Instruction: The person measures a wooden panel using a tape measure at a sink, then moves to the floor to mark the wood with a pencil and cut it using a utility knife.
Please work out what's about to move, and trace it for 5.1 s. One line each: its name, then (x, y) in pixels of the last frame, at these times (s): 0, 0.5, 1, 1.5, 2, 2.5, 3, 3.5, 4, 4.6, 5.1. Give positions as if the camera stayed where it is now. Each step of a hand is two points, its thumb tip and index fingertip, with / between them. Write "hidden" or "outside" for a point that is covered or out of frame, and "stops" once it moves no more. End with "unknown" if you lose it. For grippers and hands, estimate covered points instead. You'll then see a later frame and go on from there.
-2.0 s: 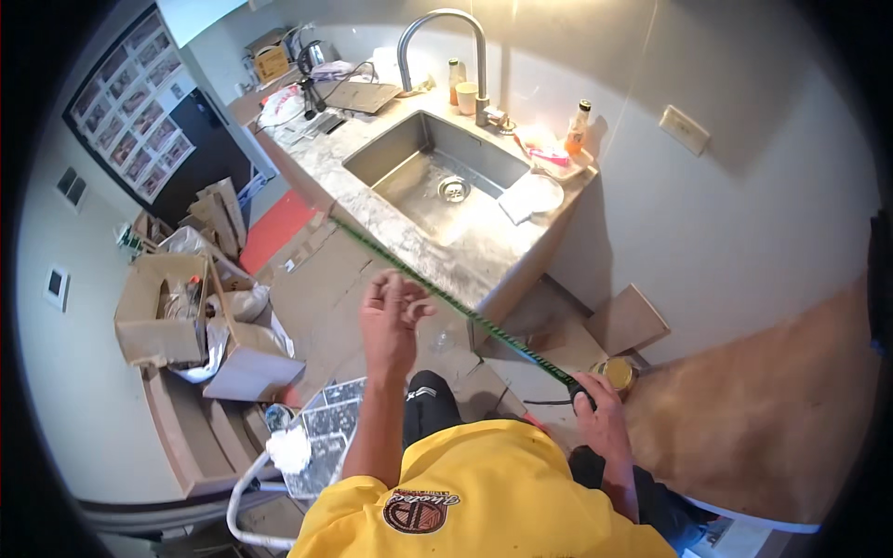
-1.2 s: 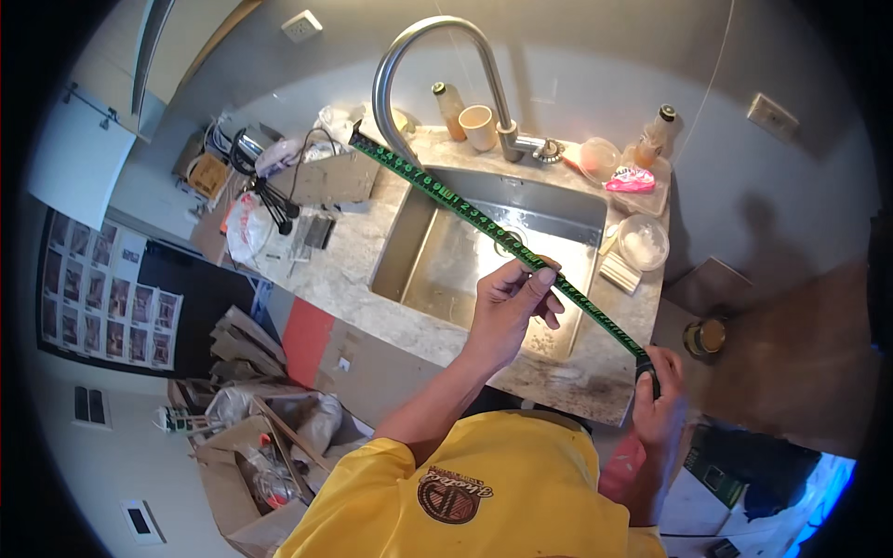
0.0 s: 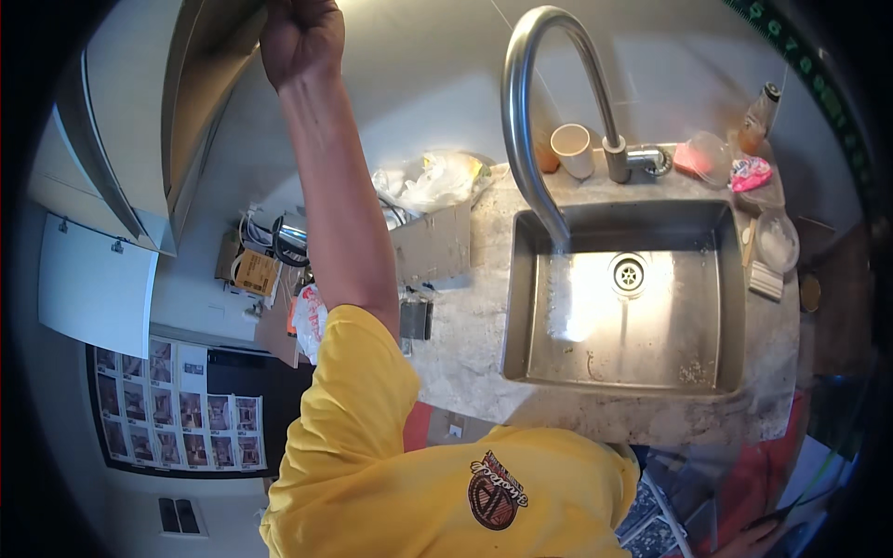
black tape measure with green blade: (760, 530) (777, 401) (830, 383) (820, 340) (811, 331) (815, 317) (813, 282) (812, 234) (789, 198) (725, 160) (696, 128)
right hand: (777, 512)/(789, 511) (785, 448)/(794, 443) (770, 427)/(785, 414) (777, 383)/(788, 367) (778, 356)/(789, 341) (788, 319)/(812, 307) (799, 266)/(828, 257) (804, 212)/(834, 207) (795, 173)/(822, 172) (752, 130)/(787, 132) (722, 97)/(760, 103)

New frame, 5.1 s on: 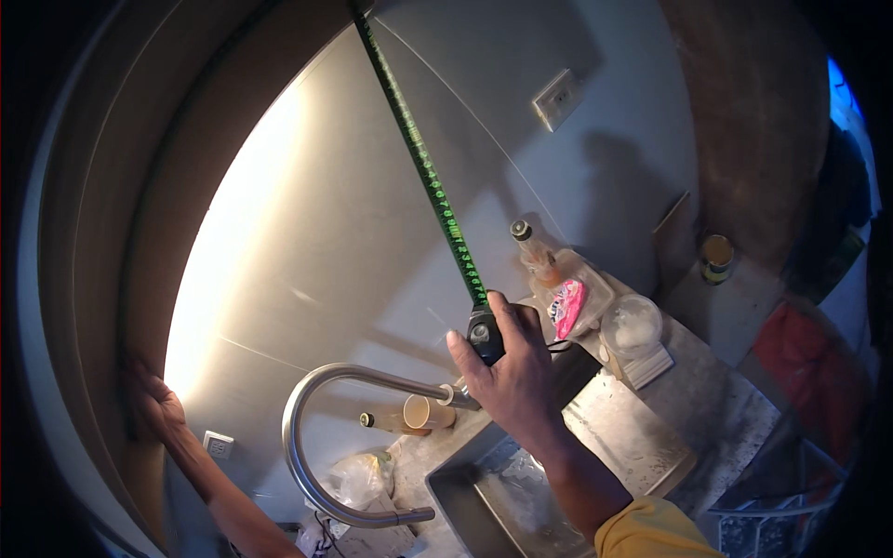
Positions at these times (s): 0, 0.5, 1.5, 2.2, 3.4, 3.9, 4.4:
black tape measure with green blade: (486, 335) (503, 329) (516, 385) (543, 404) (546, 334) (503, 352) (485, 362)
left hand: (132, 376)/(129, 366) (134, 384)/(129, 372) (108, 396)/(106, 380) (111, 422)/(116, 410) stops
right hand: (452, 340)/(494, 291) (471, 330)/(501, 290) (576, 330)/(594, 299) (584, 368)/(600, 331) (524, 332)/(556, 282) (483, 351)/(515, 299) (467, 362)/(500, 307)

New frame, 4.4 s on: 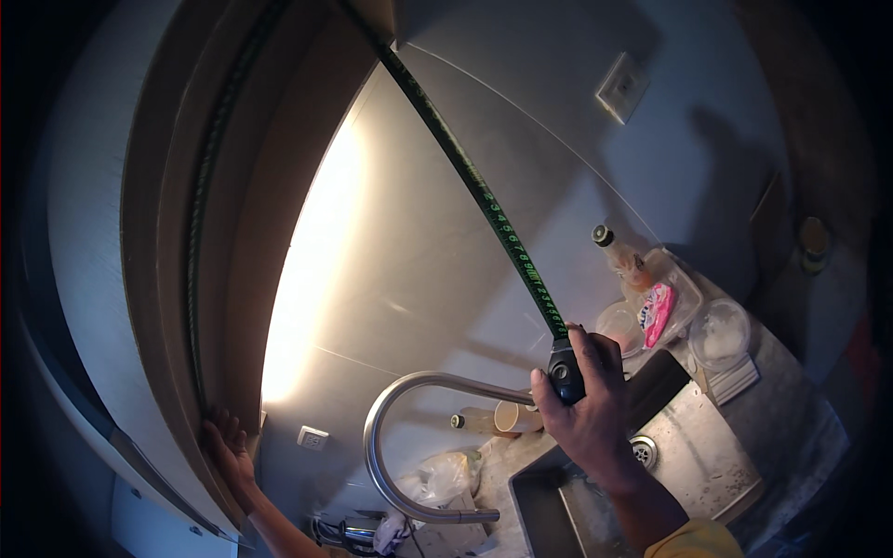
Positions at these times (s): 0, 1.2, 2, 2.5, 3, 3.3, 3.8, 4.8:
black tape measure with green blade: (565, 372) (576, 364) (572, 365) (560, 374) (594, 363) (584, 377) (584, 367) (600, 356)
left hand: (207, 423)/(211, 409) (202, 429)/(206, 416) (202, 427)/(204, 415) (199, 425)/(204, 416) (228, 417)/(212, 410) (208, 427)/(206, 418) (213, 439)/(208, 438) (215, 450)/(220, 449)
right hand: (538, 377)/(572, 322) (547, 369)/(581, 316) (544, 372)/(577, 319) (540, 379)/(574, 323) (569, 367)/(592, 323) (587, 350)/(607, 311) (590, 339)/(608, 303) (585, 342)/(602, 303)

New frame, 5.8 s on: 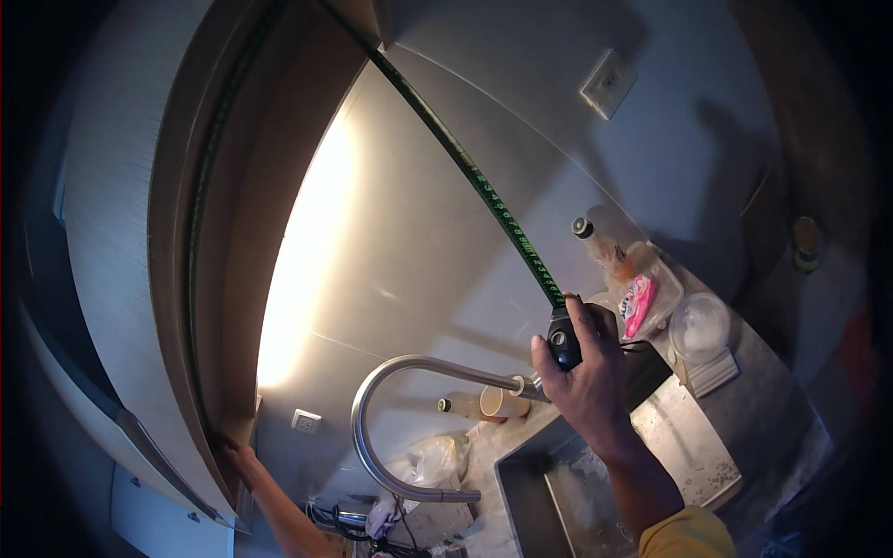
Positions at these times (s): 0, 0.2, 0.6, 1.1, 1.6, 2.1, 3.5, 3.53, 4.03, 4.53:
black tape measure with green blade: (562, 339) (556, 344) (550, 345) (545, 347) (540, 352) (541, 352) (541, 351) (542, 352) (690, 478) hidden
left hand: (212, 436)/(211, 433) (213, 436)/(210, 433) (214, 439)/(209, 435) (214, 443)/(210, 437) (215, 443)/(210, 438) (216, 441)/(211, 435) (213, 437)/(208, 429) (213, 436)/(208, 429) (264, 441)/(252, 439) (415, 432)/(415, 416)
right hand: (540, 343)/(570, 295) (532, 344)/(562, 293) (528, 346)/(557, 296) (523, 349)/(554, 300) (516, 355)/(548, 304) (517, 354)/(548, 305) (520, 355)/(551, 306) (521, 355)/(552, 306) (675, 513)/(702, 468) unknown

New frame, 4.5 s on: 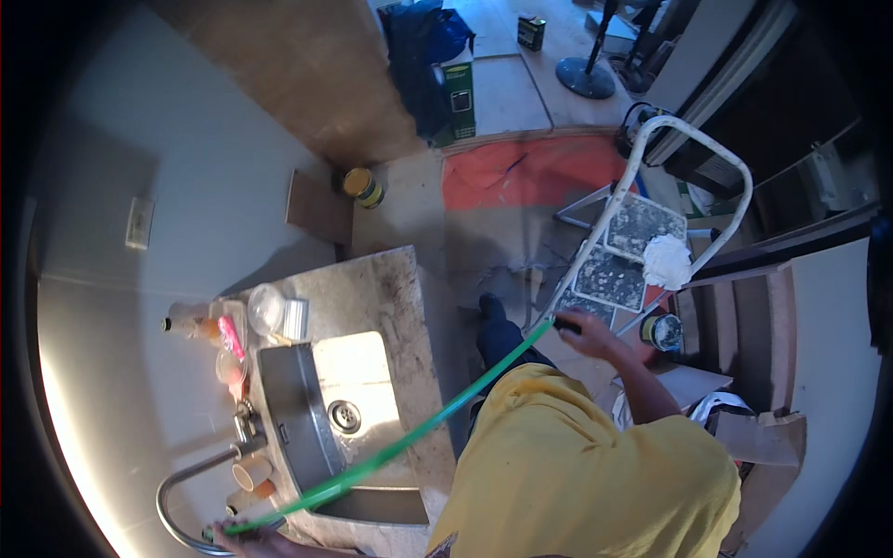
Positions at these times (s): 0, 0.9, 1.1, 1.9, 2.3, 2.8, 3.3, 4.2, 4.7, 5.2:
black tape measure with green blade: (567, 324) (544, 159) (546, 146) (548, 36) outside outside outside outside outside outside
left hand: (219, 523)/(213, 520) (463, 156)/(455, 160) (480, 117)/(477, 123) (507, 14)/(505, 19) outside outside outside outside (497, 1)/(498, 5) (484, 49)/(484, 56)
right hand: (559, 331)/(551, 309) (538, 147)/(543, 155) (545, 127)/(545, 143) (548, 27)/(545, 37) outside outside outside outside outside outside

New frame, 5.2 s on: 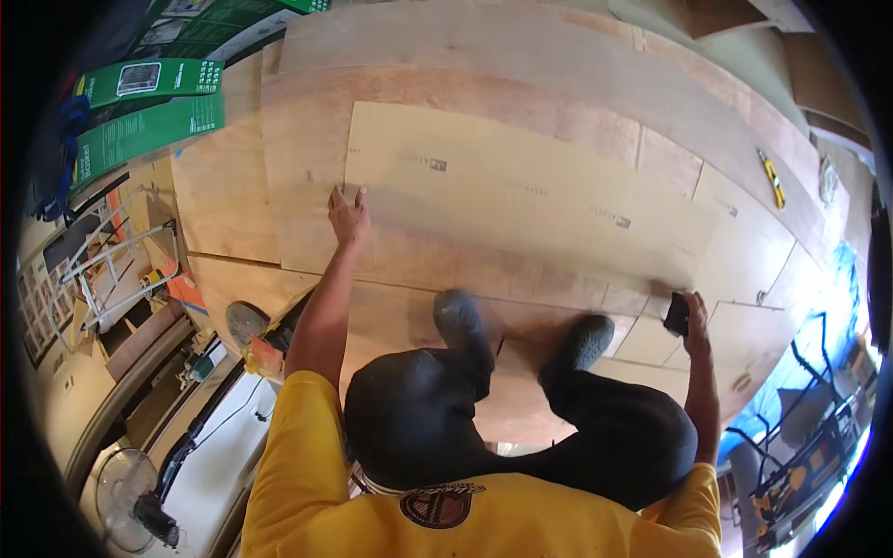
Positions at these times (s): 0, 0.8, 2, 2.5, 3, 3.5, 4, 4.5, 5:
black tape measure with green blade: (677, 314) (674, 281) (673, 284) (651, 296) (510, 296) (366, 227) (444, 196) (510, 182) (515, 112)
wide tan panel with printed logos: (527, 191) (496, 178) (490, 188) (554, 197) stops
narrow tan panel strip: hidden hidden hidden hidden (698, 413) (698, 413) (709, 414) (713, 426) (697, 428)
left hand: (363, 189)/(337, 183) (325, 200)/(325, 201) (333, 218)/(326, 209) (425, 219)/(422, 212) (510, 274)/(512, 267) (371, 215)/(373, 208) (459, 192)/(456, 178) (524, 172)/(516, 165) (530, 118)/(531, 93)
right hand: (684, 295)/(680, 293) (675, 283)/(683, 255) (686, 270)/(677, 263) (652, 301)/(648, 277) (524, 300)/(526, 261) (633, 392)/(629, 390) (594, 356)/(578, 366) (603, 377)/(604, 378) (567, 365)/(597, 382)

